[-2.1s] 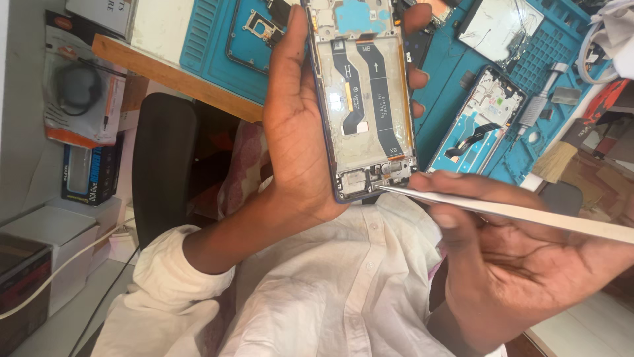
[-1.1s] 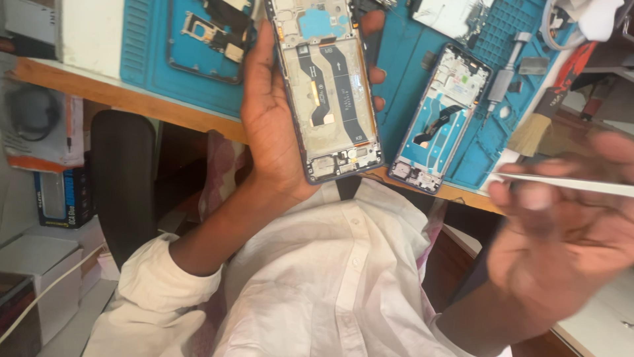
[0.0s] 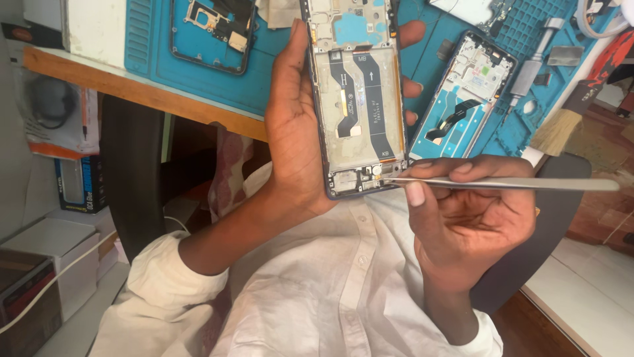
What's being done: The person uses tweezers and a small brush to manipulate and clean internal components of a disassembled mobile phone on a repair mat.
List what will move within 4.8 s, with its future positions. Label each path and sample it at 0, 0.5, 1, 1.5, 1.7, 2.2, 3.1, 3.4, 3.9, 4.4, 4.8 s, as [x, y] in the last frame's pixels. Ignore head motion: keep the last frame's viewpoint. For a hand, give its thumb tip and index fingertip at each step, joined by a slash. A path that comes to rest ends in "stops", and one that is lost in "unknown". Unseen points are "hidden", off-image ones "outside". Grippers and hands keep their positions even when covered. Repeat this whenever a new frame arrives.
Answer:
opened blue phone frame with flex cables: [355, 81] [349, 83] [349, 84] [347, 83] [347, 83] [344, 78] [341, 72] [336, 68] [339, 69] [341, 63] [331, 57]
long metal tweezers: [500, 183] [492, 187] [494, 197] [493, 198] [494, 201] [480, 233] [473, 230] [480, 224] [479, 228] [480, 213] [464, 218]
left hand: [292, 33]/[379, 29] [285, 37]/[372, 36] [280, 38]/[369, 34] [274, 36]/[368, 35] [276, 37]/[366, 35] [272, 40]/[360, 35] [259, 39]/[357, 27] [248, 36]/[349, 28] [249, 34]/[352, 29] [261, 32]/[364, 23] [239, 30]/[353, 27]
right hand: [418, 176]/[463, 171] [404, 178]/[450, 167] [403, 180]/[454, 168] [404, 179]/[456, 166] [403, 178]/[454, 166] [408, 180]/[452, 185] [407, 185]/[457, 185] [409, 181]/[464, 179] [405, 181]/[457, 175] [392, 183]/[417, 178] [383, 178]/[406, 173]

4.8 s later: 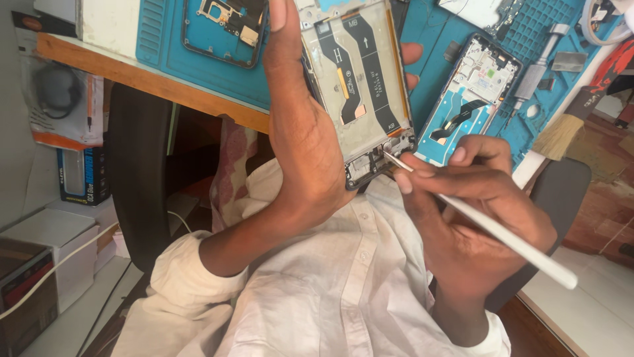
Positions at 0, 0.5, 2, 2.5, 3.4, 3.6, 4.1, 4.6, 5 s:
opened blue phone frame with flex cables: [353, 52] [341, 55] [335, 57] [358, 58] [334, 61] [333, 62] [339, 60] [355, 60] [358, 57]
long metal tweezers: [479, 218] [449, 222] [467, 200] [485, 185] [440, 214] [441, 214] [468, 194] [496, 188] [476, 187]
left hand: [265, 20]/[376, 23] [254, 38]/[362, 34] [249, 34]/[352, 35] [288, 26]/[376, 28] [253, 40]/[359, 28] [253, 42]/[356, 27] [260, 38]/[363, 37] [278, 32]/[374, 30] [276, 28]/[382, 23]
right hand: [397, 176]/[422, 172] [398, 173]/[420, 188] [404, 171]/[442, 159] [406, 172]/[424, 161] [389, 170]/[403, 174] [389, 169]/[403, 173] [402, 172]/[424, 161] [406, 174]/[428, 154] [404, 180]/[424, 173]

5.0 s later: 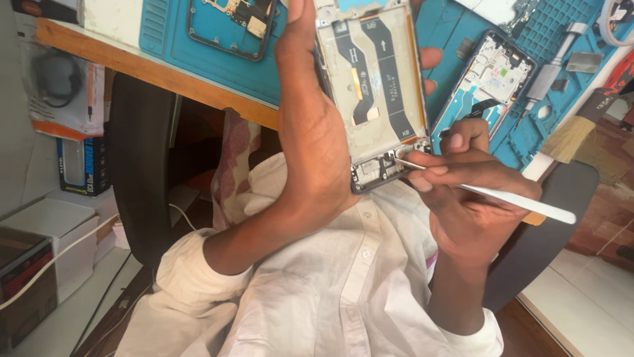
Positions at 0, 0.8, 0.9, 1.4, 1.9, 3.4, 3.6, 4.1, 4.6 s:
opened blue phone frame with flex cables: [369, 55] [349, 59] [349, 59] [343, 59] [348, 57] [354, 51] [352, 53] [342, 58] [348, 61]
long metal tweezers: [485, 191] [452, 198] [452, 198] [453, 198] [479, 181] [470, 201] [468, 214] [460, 213] [483, 202]
left hand: [285, 22]/[395, 20] [272, 26]/[365, 20] [271, 26]/[362, 23] [265, 32]/[357, 15] [266, 23]/[370, 15] [258, 42]/[380, 36] [255, 36]/[376, 36] [259, 40]/[368, 36] [249, 50]/[367, 38]
right hand: [411, 182]/[433, 175] [393, 175]/[413, 174] [393, 174]/[412, 174] [392, 170]/[411, 170] [410, 162]/[443, 143] [404, 178]/[429, 172] [404, 175]/[431, 178] [397, 173]/[417, 179] [414, 177]/[446, 166]

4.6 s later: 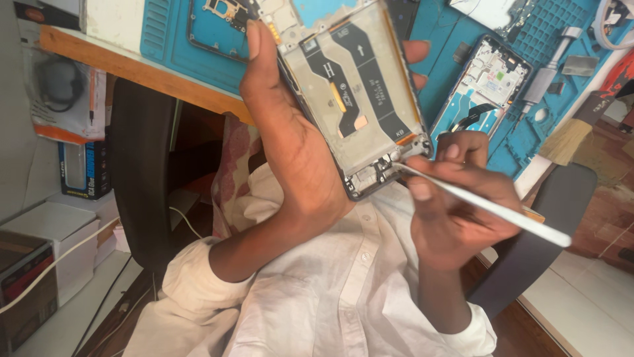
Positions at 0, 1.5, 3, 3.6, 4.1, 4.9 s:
opened blue phone frame with flex cables: [345, 62] [347, 75] [405, 222] [371, 167] [337, 162] [352, 160]
long metal tweezers: [480, 202] [522, 200] [527, 174] [499, 159] [506, 225] [505, 179]
left hand: [246, 52]/[364, 39] [237, 90]/[372, 68] [442, 202]/[430, 147] [335, 118]/[431, 107] [256, 198]/[395, 89] [281, 205]/[408, 106]
right hand: [412, 178]/[444, 166] [429, 174]/[465, 145] [444, 184]/[451, 185] [435, 179]/[436, 170] [422, 188]/[438, 181] [435, 185]/[437, 178]

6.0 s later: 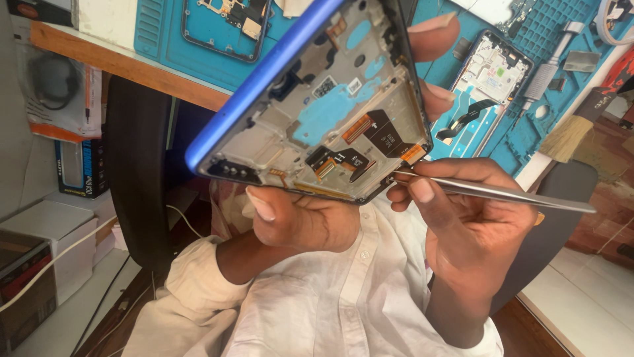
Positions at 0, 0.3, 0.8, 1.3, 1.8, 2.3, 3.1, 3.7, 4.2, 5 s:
opened blue phone frame with flex cables: [342, 127] [364, 128] [378, 97] [353, 70] [349, 70] [343, 71] [344, 71] [346, 69] [341, 68] [348, 72]
long metal tweezers: [493, 192] [502, 194] [509, 170] [527, 218] [520, 230] [499, 212] [493, 205] [490, 193] [478, 193] [543, 203]
left hand: [248, 216]/[372, 59] [289, 175]/[333, 110] [287, 136]/[336, 83] [254, 55]/[376, 59] [254, 59]/[367, 57] [251, 53]/[362, 47] [259, 55]/[364, 41] [263, 46]/[364, 42] [261, 47]/[360, 33] [274, 62]/[365, 41]
right hand: [422, 183]/[427, 177] [415, 179]/[425, 167] [429, 182]/[432, 172] [434, 193]/[451, 181] [424, 183]/[446, 178] [418, 179]/[444, 171] [407, 175]/[426, 168] [412, 173]/[430, 173] [407, 170]/[426, 169] [441, 173]/[457, 167]

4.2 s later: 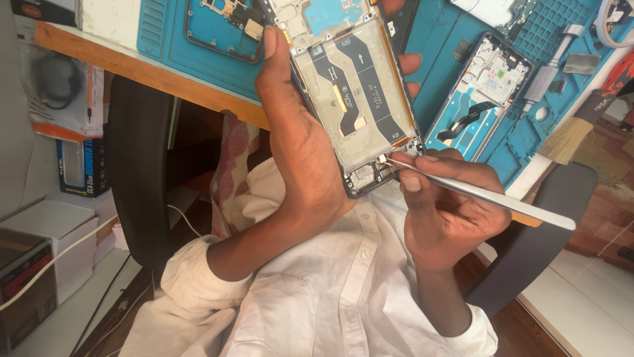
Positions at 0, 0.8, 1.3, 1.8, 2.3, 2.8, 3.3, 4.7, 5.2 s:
opened blue phone frame with flex cables: [345, 67] [352, 71] [350, 72] [342, 72] [335, 70] [334, 95] [349, 113] [352, 103] [342, 98]
long metal tweezers: [480, 193] [547, 204] [462, 182] [440, 171] [473, 131] [513, 124] [550, 171] [546, 145] [544, 135]
tiny black phone component: hidden hidden hidden hidden [403, 160] [450, 154] [448, 158] [437, 155] [447, 158]
left hand: [265, 46]/[364, 33] [278, 61]/[369, 41] [286, 73]/[347, 38] [283, 84]/[332, 35] [263, 76]/[328, 36] [393, 129]/[328, 14] [425, 167]/[432, 141] [419, 160]/[419, 145] [414, 144]/[405, 135]
right hand: [409, 170]/[429, 169] [444, 173]/[460, 167] [399, 157]/[411, 146] [387, 162]/[400, 153] [419, 160]/[411, 154] [470, 157]/[448, 160] [467, 168]/[453, 165] [455, 166]/[440, 166] [465, 165]/[442, 166]

